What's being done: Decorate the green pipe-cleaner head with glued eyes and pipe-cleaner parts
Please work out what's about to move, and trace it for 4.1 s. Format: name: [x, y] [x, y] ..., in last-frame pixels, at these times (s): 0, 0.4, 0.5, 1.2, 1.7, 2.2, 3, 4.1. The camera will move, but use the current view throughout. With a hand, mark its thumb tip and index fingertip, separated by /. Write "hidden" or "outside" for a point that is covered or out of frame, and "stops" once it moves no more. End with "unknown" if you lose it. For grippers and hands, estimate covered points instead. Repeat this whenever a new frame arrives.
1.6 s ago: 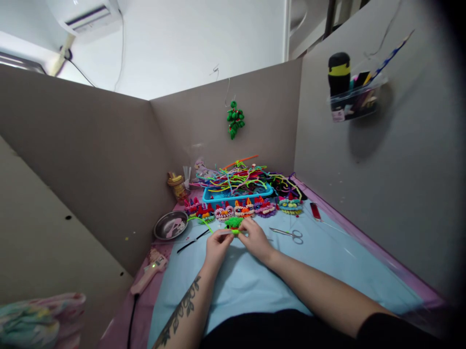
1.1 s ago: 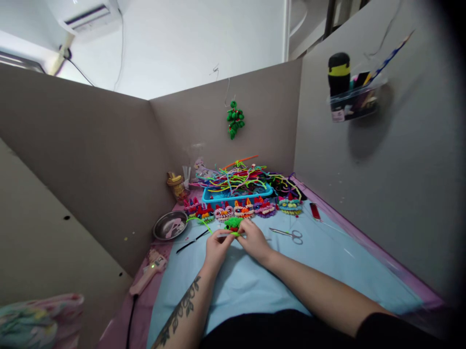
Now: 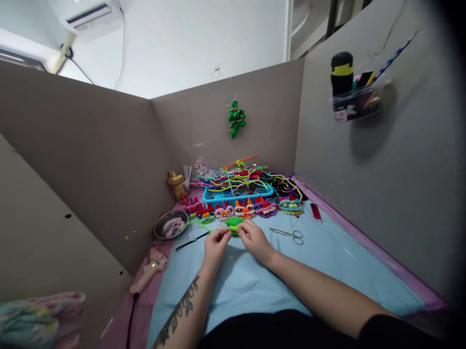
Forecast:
lime green pipe cleaner: [208, 229] [207, 231] [207, 231] [207, 231] [207, 231] [208, 231] [207, 233] [229, 230]

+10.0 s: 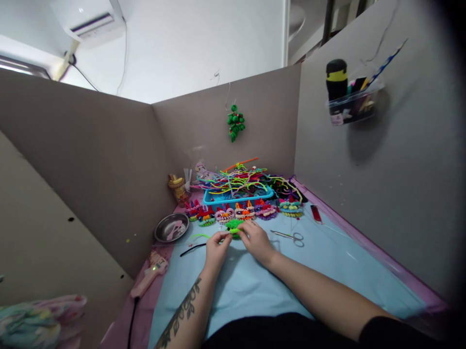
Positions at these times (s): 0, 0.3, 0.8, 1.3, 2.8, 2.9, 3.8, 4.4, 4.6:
lime green pipe cleaner: [232, 232] [232, 231] [233, 233] [232, 234] [231, 212] [230, 209] [241, 195] [234, 201] [233, 205]
black pipe cleaner: [193, 248] [193, 248] [193, 248] [193, 248] [204, 244] [203, 242] hidden hidden hidden
left hand: [232, 236]/[232, 235] [232, 237]/[233, 235] [232, 236]/[233, 234] [230, 235]/[231, 233] [193, 247]/[193, 246] [195, 248]/[194, 249] [222, 194]/[222, 192] [197, 243]/[199, 246] [195, 231]/[200, 228]
right hand: [240, 232]/[237, 232] [241, 232]/[238, 232] [244, 234]/[240, 234] [241, 236]/[239, 235] [249, 222]/[247, 225] [251, 220]/[248, 222] [267, 209]/[264, 210] [260, 214]/[257, 216] [259, 215]/[256, 217]

